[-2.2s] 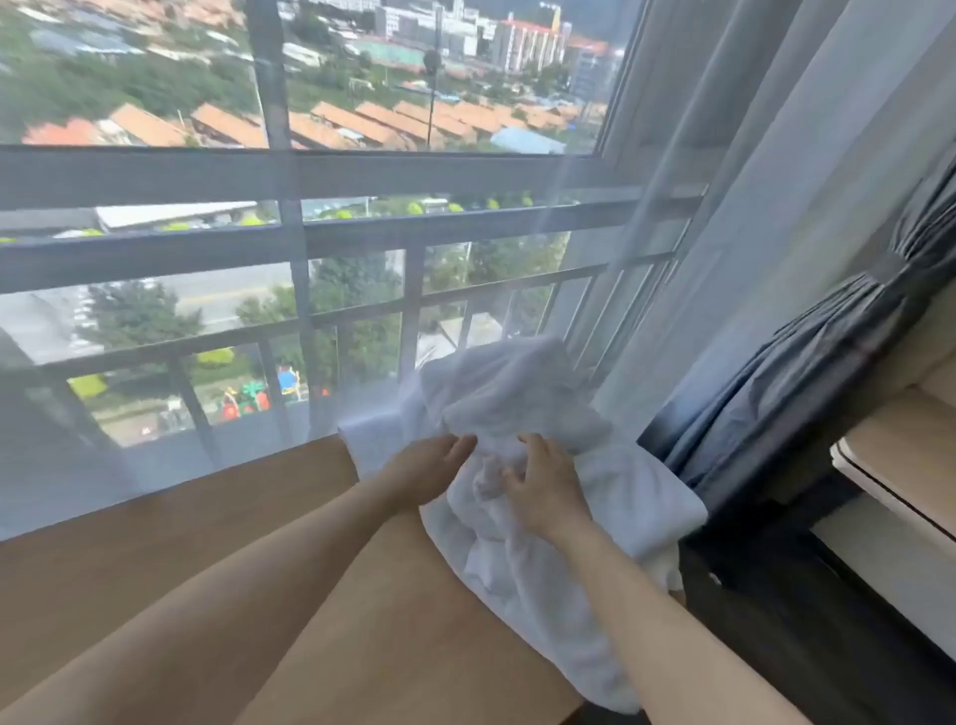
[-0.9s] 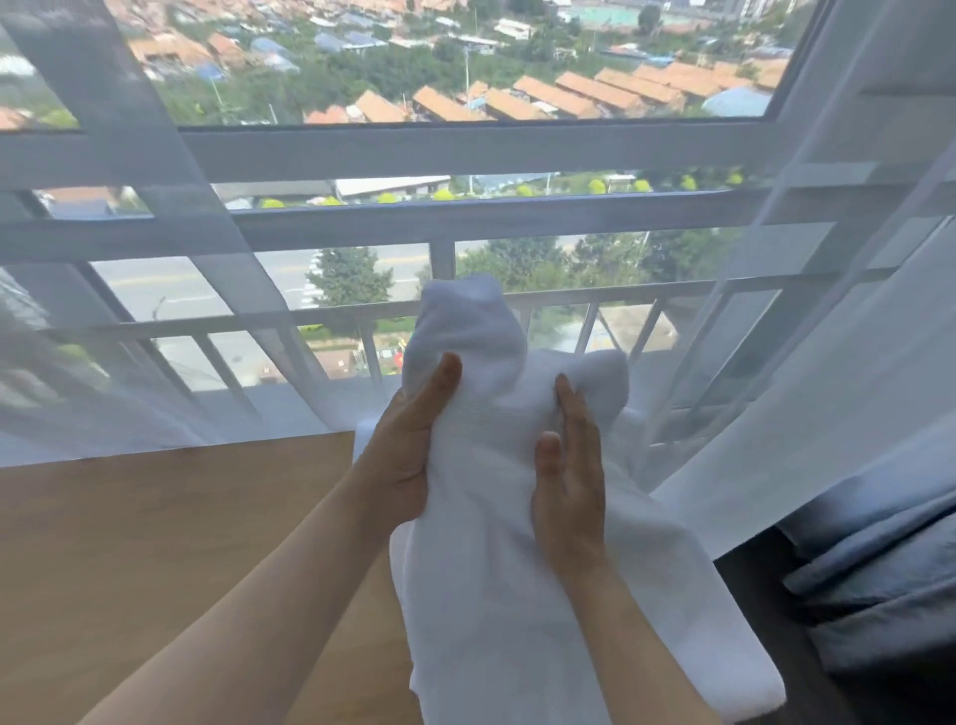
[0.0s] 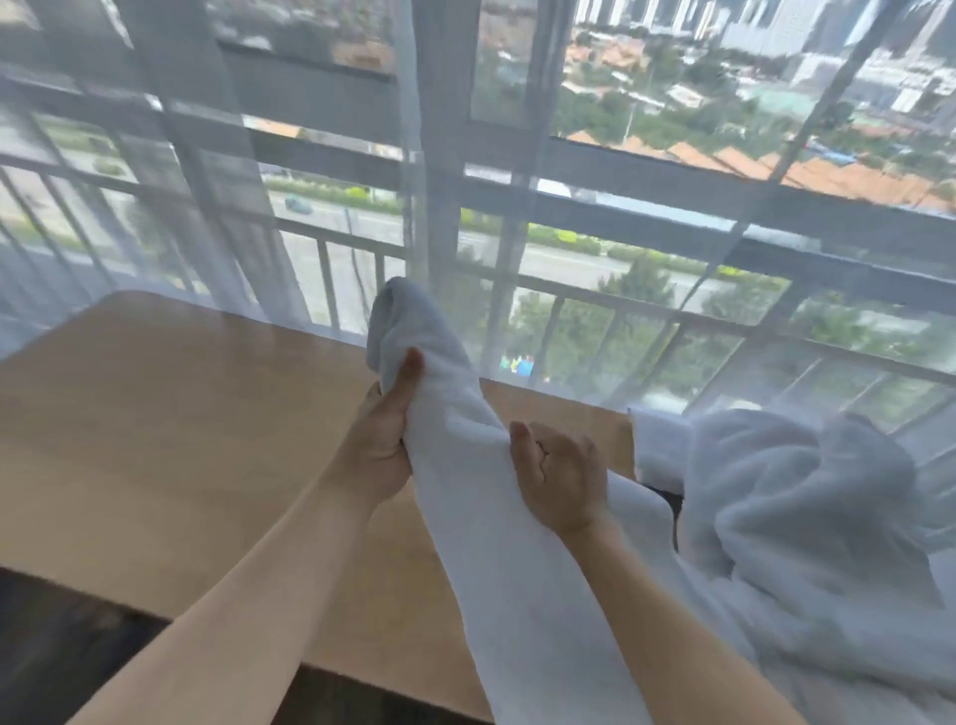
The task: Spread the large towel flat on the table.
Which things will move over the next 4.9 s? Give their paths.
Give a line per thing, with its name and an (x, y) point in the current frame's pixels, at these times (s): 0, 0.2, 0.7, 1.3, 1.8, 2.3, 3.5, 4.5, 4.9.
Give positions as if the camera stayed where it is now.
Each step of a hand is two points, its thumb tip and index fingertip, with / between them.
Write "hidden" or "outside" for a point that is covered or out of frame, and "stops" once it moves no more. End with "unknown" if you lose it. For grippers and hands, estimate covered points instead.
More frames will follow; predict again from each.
large white towel with embossed lettering: (530, 583) (437, 561) (362, 497) (315, 482) (225, 441) (202, 443) (146, 431) (211, 446) (228, 451)
left hand: (411, 349)/(451, 360) (314, 377)/(334, 392) (203, 410)/(215, 416) (230, 381)/(234, 412) (109, 351)/(151, 367) (67, 409)/(80, 413) (96, 369)/(109, 386) (139, 455)/(154, 426) (236, 510)/(260, 474)
right hand: (520, 423)/(546, 466) (399, 428)/(425, 463) (280, 414)/(308, 447) (252, 429)/(290, 437) (257, 401)/(261, 401) (178, 350)/(196, 316) (175, 319)/(183, 337) (188, 436)/(215, 411) (284, 470)/(318, 446)

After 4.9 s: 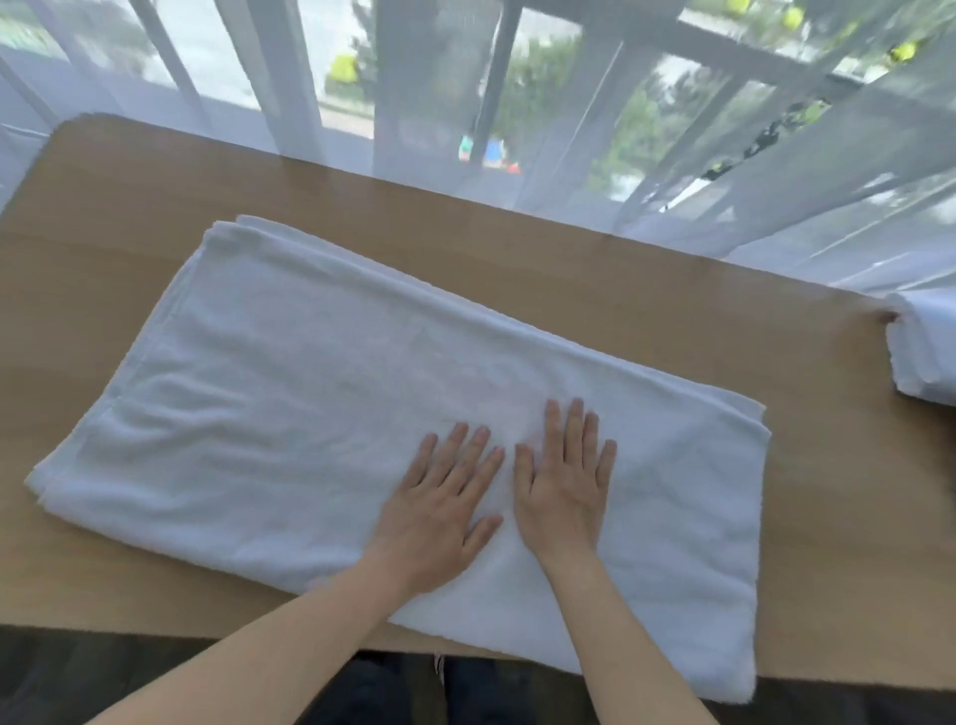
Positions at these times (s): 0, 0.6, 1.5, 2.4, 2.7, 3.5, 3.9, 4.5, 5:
large white towel with embossed lettering: (441, 426) (466, 429) (524, 368) stops
left hand: (491, 511)/(489, 449) (559, 469)/(547, 411) (601, 390)/(590, 334) (596, 383)/(583, 329) (603, 387)/(582, 330) (609, 389)/(587, 329) (611, 388)/(589, 328) (602, 384)/(586, 329) (451, 393)/(439, 344)
right hand: (528, 445)/(556, 402) (593, 432)/(621, 393) (660, 371)/(679, 334) (719, 317)/(746, 293) (637, 382)/(656, 346) (697, 447)/(722, 413) (735, 445)/(767, 423) (689, 418)/(714, 386) (506, 401)/(529, 363)

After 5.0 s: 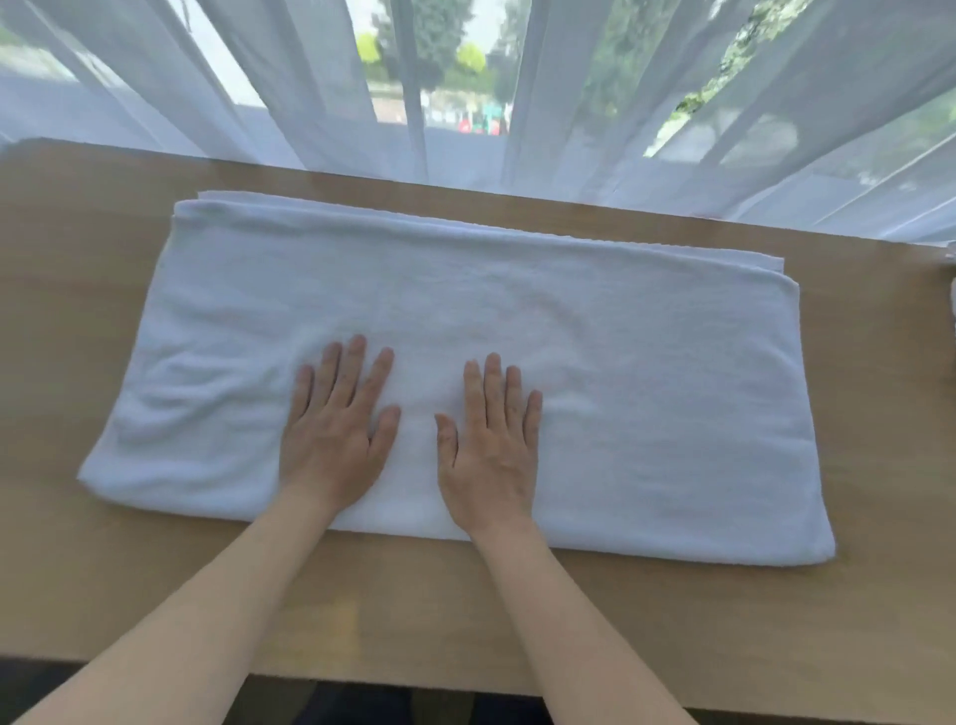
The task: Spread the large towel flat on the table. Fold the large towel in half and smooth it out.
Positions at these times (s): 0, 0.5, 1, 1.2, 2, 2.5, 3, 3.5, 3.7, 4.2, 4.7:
large white towel with embossed lettering: (471, 381) (471, 381) (471, 381) (471, 381) (471, 381) (471, 381) (471, 381) (471, 381) (471, 381) (471, 381) (562, 389)
left hand: (389, 406)/(379, 351) (301, 328)/(294, 269) (331, 328)/(326, 275) (372, 436)/(366, 373) (348, 441)/(339, 375) (254, 383)/(233, 326) (206, 444)/(175, 388) (518, 418)/(500, 354) (608, 395)/(592, 332) (766, 332)/(753, 278) (795, 277)/(779, 273)
right hand: (446, 412)/(477, 366) (415, 424)/(444, 370) (418, 422)/(445, 366) (420, 422)/(445, 365) (424, 420)/(447, 365) (424, 420)/(446, 366) (419, 418)/(442, 370) (548, 410)/(566, 360) (643, 392)/(663, 343) (750, 404)/(785, 377) (772, 451)/(800, 458)

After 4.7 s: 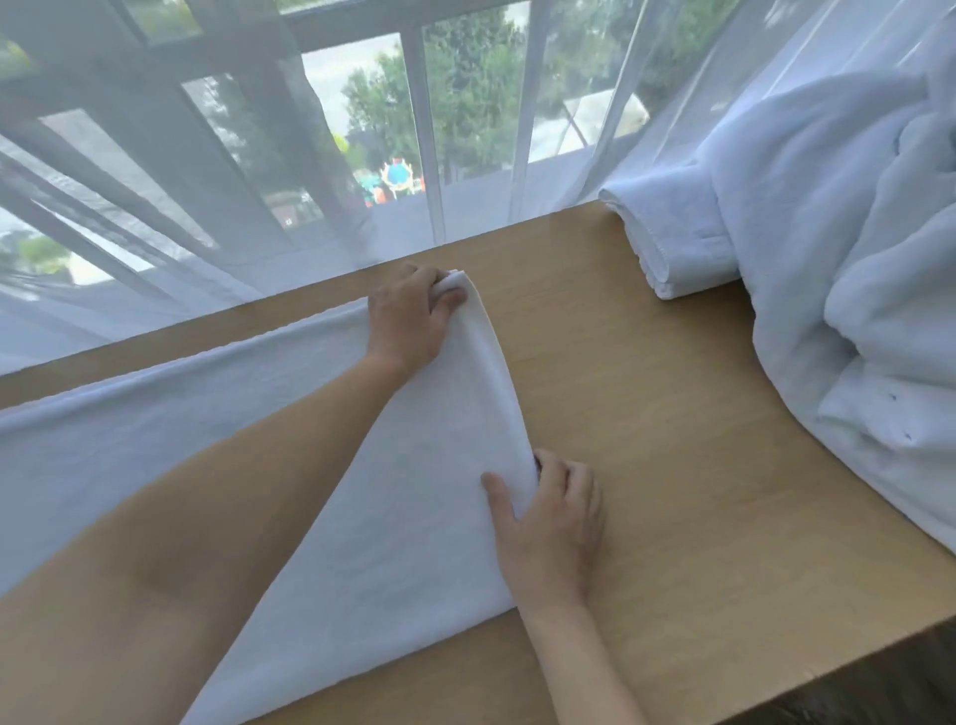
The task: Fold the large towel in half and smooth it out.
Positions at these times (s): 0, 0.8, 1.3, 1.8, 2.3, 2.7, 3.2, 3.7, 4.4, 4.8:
large white towel with embossed lettering: (276, 501) (301, 487) (176, 518) (102, 560) outside outside outside outside outside outside
left hand: (452, 290)/(446, 289) (469, 272)/(432, 293) (394, 272)/(393, 314) (228, 299)/(197, 338) outside outside outside outside outside outside
right hand: (487, 476)/(532, 463) (500, 450)/(521, 489) (291, 494)/(351, 501) (118, 610)/(182, 606) outside outside outside outside (56, 587)/(42, 534) (99, 565)/(67, 529)

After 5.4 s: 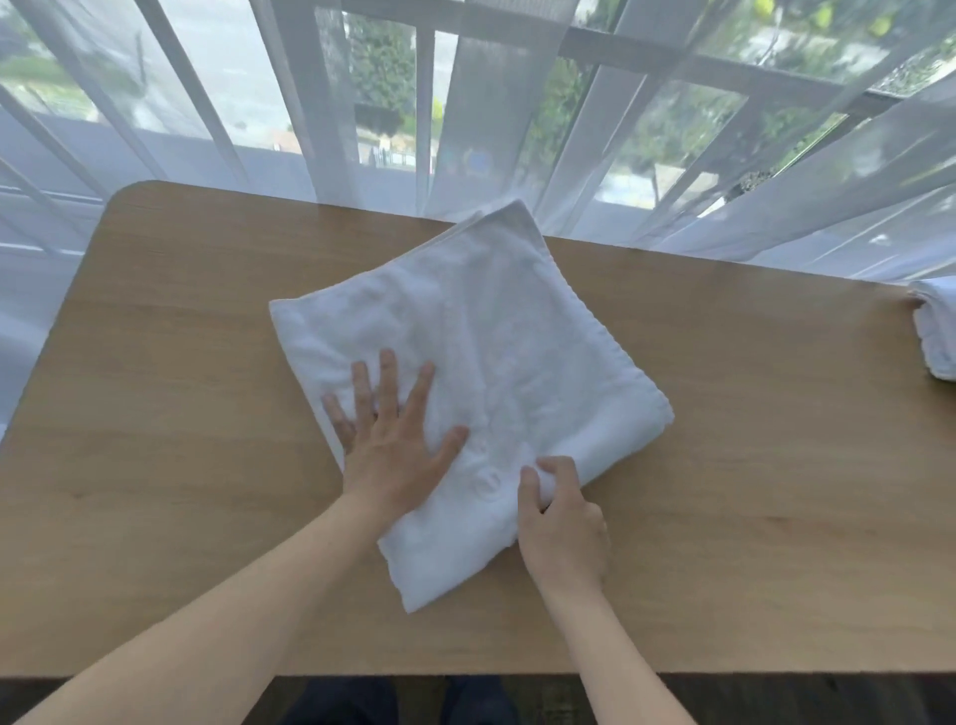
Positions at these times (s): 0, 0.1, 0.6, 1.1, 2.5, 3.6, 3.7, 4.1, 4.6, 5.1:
left hand: (463, 424)/(425, 361) (463, 418)/(432, 352) (474, 449)/(452, 389) (469, 443)/(451, 381) (457, 438)/(475, 392) (418, 381)/(400, 329) (406, 343)/(390, 294) (455, 329)/(447, 282) (485, 274)/(475, 238) (462, 460)/(460, 403)
right hand: (528, 471)/(537, 467) (541, 462)/(545, 475) (511, 469)/(524, 473) (504, 352)/(503, 306) (501, 425)/(524, 377) (510, 424)/(531, 375) stops

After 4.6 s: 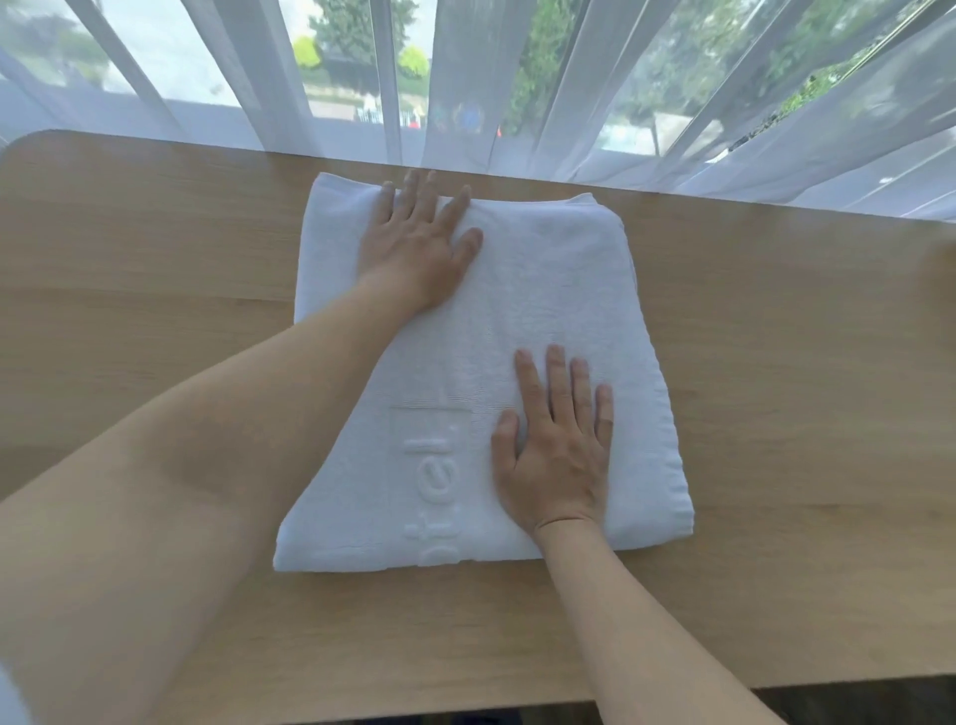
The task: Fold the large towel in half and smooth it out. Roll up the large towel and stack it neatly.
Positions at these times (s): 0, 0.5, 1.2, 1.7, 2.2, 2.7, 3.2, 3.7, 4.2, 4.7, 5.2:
large white towel with embossed lettering: (475, 371) (475, 371) (475, 371) (478, 362) (491, 275) (491, 265) (487, 273) (492, 258) (492, 258) (495, 264) (443, 268)
left hand: (473, 230)/(459, 186) (454, 463)/(448, 392) (392, 576)/(396, 509) (404, 462)/(378, 435) (395, 130)/(364, 191) (350, 163)/(343, 231) (336, 200)/(291, 215) (448, 222)/(424, 177) (485, 232)/(465, 177) (376, 216)/(296, 179) (325, 213)/(278, 246)
right hand: (512, 410)/(532, 351) (519, 413)/(531, 355) (493, 552)/(497, 470) (538, 529)/(560, 470) (603, 217)/(625, 225) (547, 191)/(610, 191) (565, 168)/(593, 189) (553, 224)/(551, 178) (527, 232)/(529, 185) (595, 223)/(605, 180) (564, 229)/(591, 198)

